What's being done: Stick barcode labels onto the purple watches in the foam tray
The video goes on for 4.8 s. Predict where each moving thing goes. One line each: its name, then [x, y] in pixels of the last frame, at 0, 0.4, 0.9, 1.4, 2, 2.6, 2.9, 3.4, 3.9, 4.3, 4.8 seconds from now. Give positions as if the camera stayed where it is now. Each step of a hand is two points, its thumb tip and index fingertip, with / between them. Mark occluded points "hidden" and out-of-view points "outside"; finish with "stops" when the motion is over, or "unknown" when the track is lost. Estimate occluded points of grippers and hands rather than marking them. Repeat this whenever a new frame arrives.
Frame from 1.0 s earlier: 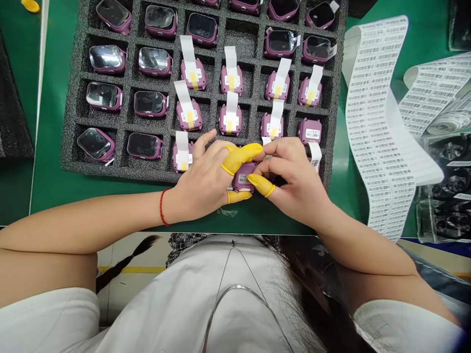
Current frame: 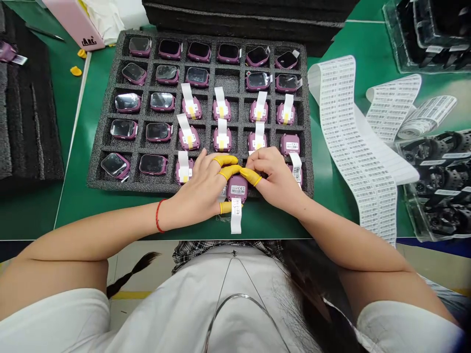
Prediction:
purple watch: [240, 187] [243, 186] [230, 76] [229, 79] stops
purple watch: [257, 80] [257, 80] [257, 80] [263, 74] [226, 190] [226, 182] [224, 183] [225, 183] [225, 183] stops
small barcode label: hidden hidden hidden hidden hidden hidden hidden hidden hidden [230, 189] [243, 171]
left hand: [235, 199]/[241, 171] [243, 187]/[247, 171] [226, 65]/[229, 59] [260, 78]/[262, 71] [229, 188]/[231, 177] [222, 185]/[224, 185] [223, 186]/[226, 185] [224, 186]/[226, 187] [224, 186]/[226, 187] [223, 185]/[225, 186] [222, 200]/[227, 188]
right hand: [241, 170]/[247, 181] [261, 153]/[256, 164] [267, 150]/[260, 161] [259, 147]/[254, 154] [227, 176]/[233, 174] [226, 201]/[227, 203] [228, 190]/[223, 189] [230, 187]/[227, 187] [229, 189]/[226, 188] [238, 186]/[238, 192] [244, 166]/[254, 174]

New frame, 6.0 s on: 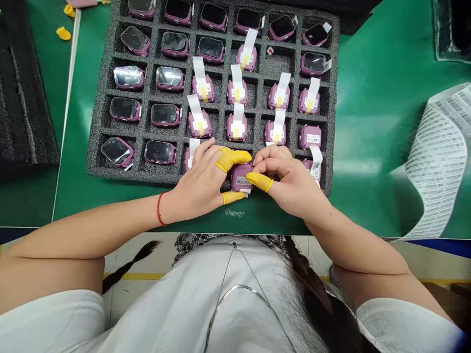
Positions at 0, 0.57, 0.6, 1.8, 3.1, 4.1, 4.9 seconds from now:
purple watch: [241, 177] [241, 178] [241, 177] [258, 94] [279, 61] stops
purple watch: [313, 63] [313, 63] [313, 63] [313, 63] [244, 173] [242, 168] [242, 168]
left hand: [243, 189]/[247, 161] [244, 189]/[247, 161] [245, 189]/[247, 161] [271, 87]/[267, 90] [252, 175]/[253, 141] [243, 177]/[244, 175] [241, 175]/[241, 177]
right hand: [247, 176]/[251, 183] [247, 177]/[251, 183] [248, 176]/[251, 182] [291, 135]/[278, 146] [253, 168]/[256, 162] [250, 182]/[248, 180] [254, 180]/[248, 186]

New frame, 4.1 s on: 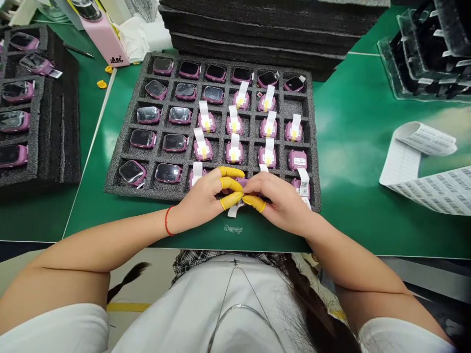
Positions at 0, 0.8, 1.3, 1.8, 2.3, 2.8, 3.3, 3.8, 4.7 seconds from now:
left hand: [240, 194]/[241, 193] [238, 193]/[238, 194] [239, 196]/[242, 194] [239, 195]/[241, 194] [242, 204]/[245, 183] [244, 209]/[249, 177] [244, 209]/[248, 177] [244, 209]/[248, 178] [237, 212]/[250, 178]
right hand: [245, 198]/[244, 197] [249, 197]/[244, 202] [251, 196]/[246, 191] [253, 203]/[251, 210] [254, 187]/[259, 192] [250, 189]/[251, 197] [249, 190]/[251, 196] [250, 190]/[251, 196] [242, 185]/[248, 187]

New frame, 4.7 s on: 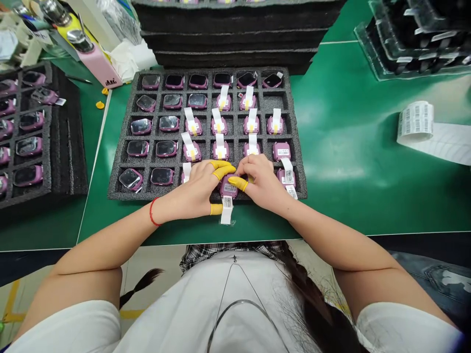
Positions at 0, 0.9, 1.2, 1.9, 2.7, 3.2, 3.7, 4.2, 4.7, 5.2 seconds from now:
purple watch: [229, 184] [236, 184] [266, 85] [273, 101] stops
purple watch: [272, 80] [272, 80] [272, 80] [258, 120] [235, 189] [232, 183] [233, 185] stops
left hand: [227, 205]/[235, 173] [240, 193]/[242, 162] [275, 84]/[271, 89] unknown
right hand: [229, 180]/[235, 181] [243, 166]/[247, 176] [318, 116]/[307, 122] [307, 117]/[300, 125] [240, 182]/[241, 187] [234, 190]/[232, 190] [236, 187]/[236, 190] [236, 186]/[235, 190] [237, 186]/[234, 192] [246, 176]/[252, 180]

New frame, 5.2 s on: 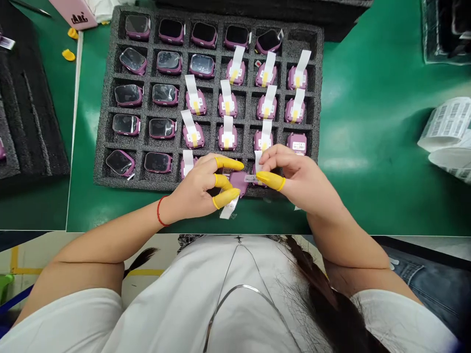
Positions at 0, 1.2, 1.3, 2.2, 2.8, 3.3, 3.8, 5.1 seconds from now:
purple watch: [237, 182] [237, 184] [237, 184] [236, 184] [302, 23] [301, 46] stops
purple watch: [269, 41] [269, 41] [269, 41] [269, 41] [268, 39] [267, 38] hidden [243, 178]
small barcode label: [251, 178] [239, 186] [238, 185] [237, 186] hidden hidden hidden hidden
left hand: [234, 190]/[233, 191] [239, 195]/[242, 167] [239, 195]/[242, 167] [233, 194]/[242, 168] [314, 25]/[308, 25] [288, 32]/[283, 17] unknown
right hand: [258, 175]/[264, 180] [245, 180]/[247, 187] [246, 180]/[247, 187] [235, 173]/[244, 175] [356, 115]/[343, 122] [332, 122]/[321, 132] [307, 127]/[301, 122] [250, 183]/[242, 187]

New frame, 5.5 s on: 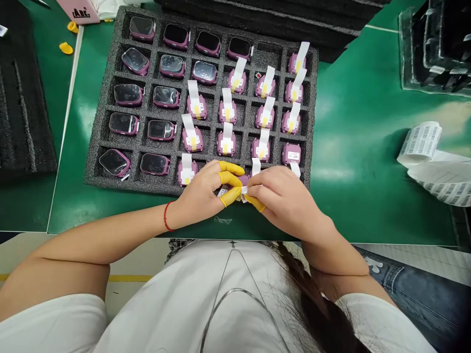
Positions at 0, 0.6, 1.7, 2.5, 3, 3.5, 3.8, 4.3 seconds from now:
purple watch: [241, 184] [240, 186] [238, 186] [239, 186] [276, 98] [275, 46] [272, 51] [272, 51]
purple watch: [240, 47] [240, 47] [240, 47] [240, 47] [240, 47] [239, 46] [239, 45] [257, 58]
left hand: [238, 187]/[240, 189] [238, 197]/[241, 173] [240, 197]/[242, 172] [241, 197]/[242, 171] [275, 105]/[276, 98] [272, 38]/[269, 38] [245, 59]/[244, 38] [249, 71]/[256, 61]
right hand: [252, 196]/[248, 201] [248, 183]/[253, 189] [244, 183]/[247, 189] [239, 175]/[245, 179] [303, 144]/[293, 157] [302, 149]/[293, 161] [295, 154]/[289, 166] [287, 155]/[279, 160]

